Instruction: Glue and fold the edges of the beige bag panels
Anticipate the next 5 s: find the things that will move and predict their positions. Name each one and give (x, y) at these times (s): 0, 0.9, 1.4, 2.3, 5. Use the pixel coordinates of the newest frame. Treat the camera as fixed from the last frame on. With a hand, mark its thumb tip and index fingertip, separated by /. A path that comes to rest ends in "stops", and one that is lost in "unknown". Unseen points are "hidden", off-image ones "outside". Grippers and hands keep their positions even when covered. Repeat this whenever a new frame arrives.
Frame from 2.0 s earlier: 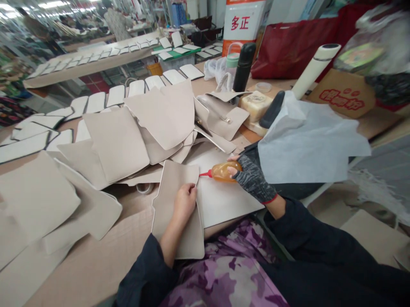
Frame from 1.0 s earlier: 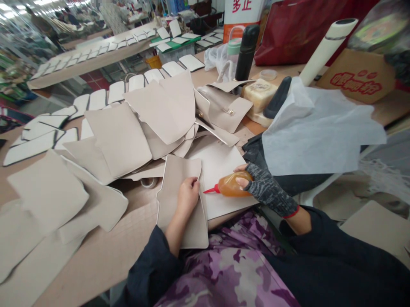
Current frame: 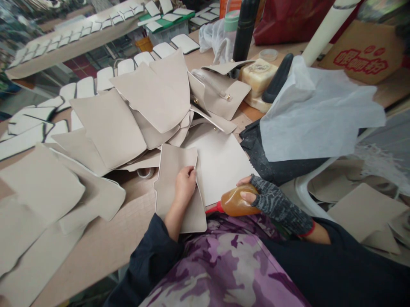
amber glue bottle with red nozzle: (238, 202) (239, 157) (227, 158) stops
beige bag panel: (179, 188) (183, 192) (184, 195) (190, 196) (16, 247)
left hand: (194, 171)/(196, 168) (196, 186)/(201, 174) (164, 189)/(153, 179) (154, 213)/(147, 194) outside
right hand: (244, 193)/(240, 185) (241, 164)/(227, 159) (230, 173)/(236, 156) (182, 177)/(179, 171) unknown

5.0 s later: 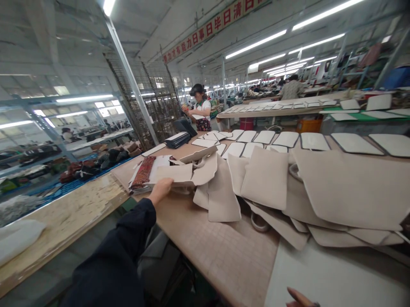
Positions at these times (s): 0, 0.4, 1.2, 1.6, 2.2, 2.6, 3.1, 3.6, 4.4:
beige bag panel: (205, 169) (198, 190) (245, 208) (246, 209) (246, 230) (246, 229) (260, 259) (261, 260) (259, 256)
left hand: (171, 185)/(174, 183) (193, 179)/(199, 173) (271, 210)/(290, 207) (261, 230)/(271, 224) (287, 270)/(281, 262) (284, 263)/(285, 265) (306, 274)/(317, 270) (310, 275)/(325, 282) (308, 273)/(322, 277)

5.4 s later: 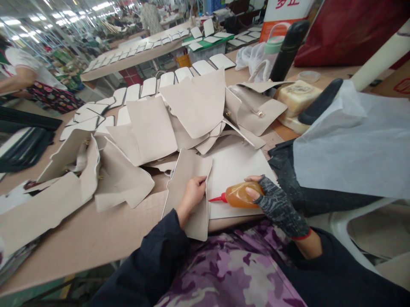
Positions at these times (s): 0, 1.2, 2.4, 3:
amber glue bottle with red nozzle: (242, 195) (272, 174) (256, 166) (256, 166)
beige bag panel: (188, 194) (188, 194) (185, 201) (202, 219)
left hand: (204, 184)/(210, 177) (207, 188)/(210, 183) (173, 200)/(176, 196) (184, 227)/(179, 206)
right hand: (249, 187)/(247, 180) (279, 176)/(266, 170) unknown

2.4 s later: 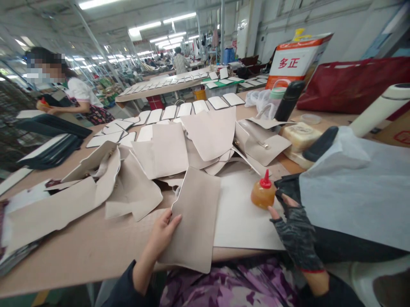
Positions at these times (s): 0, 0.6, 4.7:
beige bag panel: (192, 218) (209, 238) hidden
left hand: (182, 216)/(183, 213) (189, 245)/(187, 222) unknown

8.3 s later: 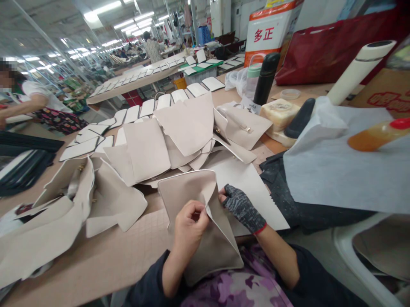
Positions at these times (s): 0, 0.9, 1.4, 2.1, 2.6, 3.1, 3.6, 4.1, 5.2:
beige bag panel: (200, 223) (206, 218) (224, 197) (220, 200) (214, 206) (214, 207) (214, 208) (212, 208) (214, 216)
left hand: (207, 208)/(208, 215) (179, 186)/(190, 179) (187, 202)/(194, 197) (198, 196)/(201, 196) (189, 196)/(192, 197) (198, 193)/(200, 193) (198, 196)/(206, 192) (212, 190)/(214, 189) (202, 193)/(202, 193)
right hand: (220, 194)/(220, 198) (217, 200)/(210, 198) (223, 181)/(220, 181) (217, 183)/(216, 182) (232, 180)/(228, 169) (231, 180)/(232, 180) (229, 181)/(230, 179) (239, 179)/(236, 174) (225, 189)/(229, 189)

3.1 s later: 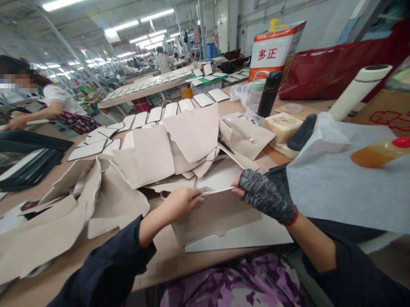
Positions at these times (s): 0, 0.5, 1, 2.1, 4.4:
beige bag panel: (217, 215) (216, 216) (215, 215) (217, 224) hidden
beige bag panel with gold clasp: (247, 136) (247, 136) (247, 136) (247, 136) (236, 126)
left hand: (201, 200)/(203, 199) (201, 203)/(209, 199) (215, 197)/(217, 196) (205, 199)/(204, 200) (218, 203)/(219, 193)
right hand: (234, 188)/(235, 188) (232, 189)/(233, 188) (242, 188)/(239, 183) (228, 197)/(232, 198) (243, 141)/(237, 132)

